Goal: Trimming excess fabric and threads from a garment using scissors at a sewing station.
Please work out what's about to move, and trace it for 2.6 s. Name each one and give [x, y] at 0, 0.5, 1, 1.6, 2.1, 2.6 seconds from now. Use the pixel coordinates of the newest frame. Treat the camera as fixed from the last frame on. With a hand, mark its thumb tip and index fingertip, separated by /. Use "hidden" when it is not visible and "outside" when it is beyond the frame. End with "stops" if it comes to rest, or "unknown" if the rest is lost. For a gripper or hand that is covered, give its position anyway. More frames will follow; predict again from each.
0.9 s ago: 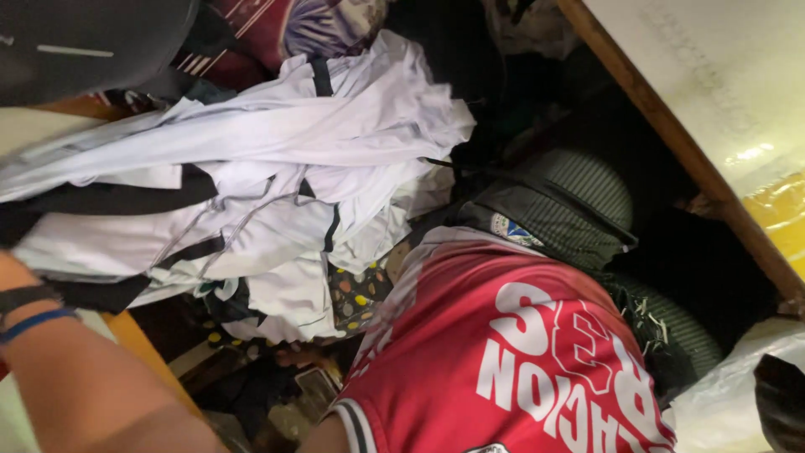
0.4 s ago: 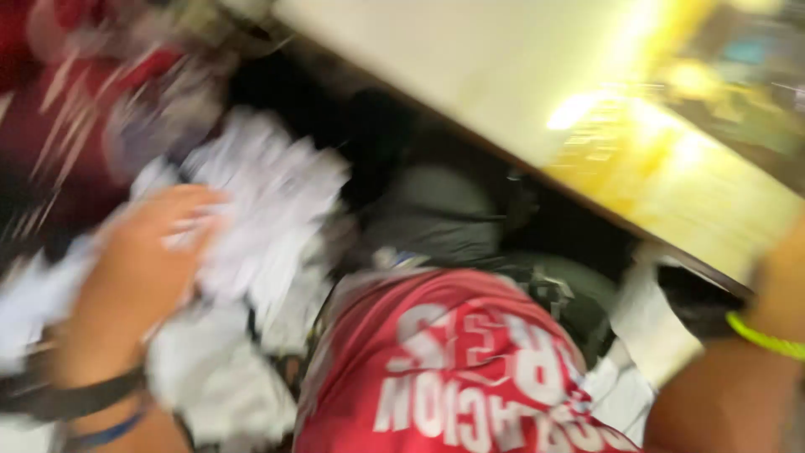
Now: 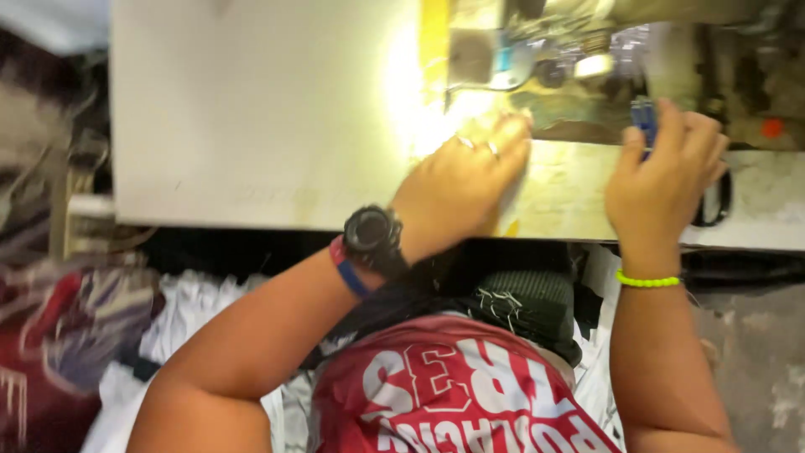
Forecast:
blue thread snips: [644, 121] [655, 102] hidden hidden hidden hidden
white garment with black trim: [596, 371] [596, 371] [596, 371] [600, 378] [616, 398] [655, 388]
left hand: [496, 172]/[516, 140] outside [335, 255]/[337, 261] [427, 291]/[426, 288] [421, 294]/[425, 292] [421, 297]/[424, 296]
right hand: [630, 134]/[658, 105] [637, 122]/[667, 94] [768, 273]/[778, 288] [604, 305]/[622, 313] [637, 341]/[631, 336] [788, 410]/[787, 397]

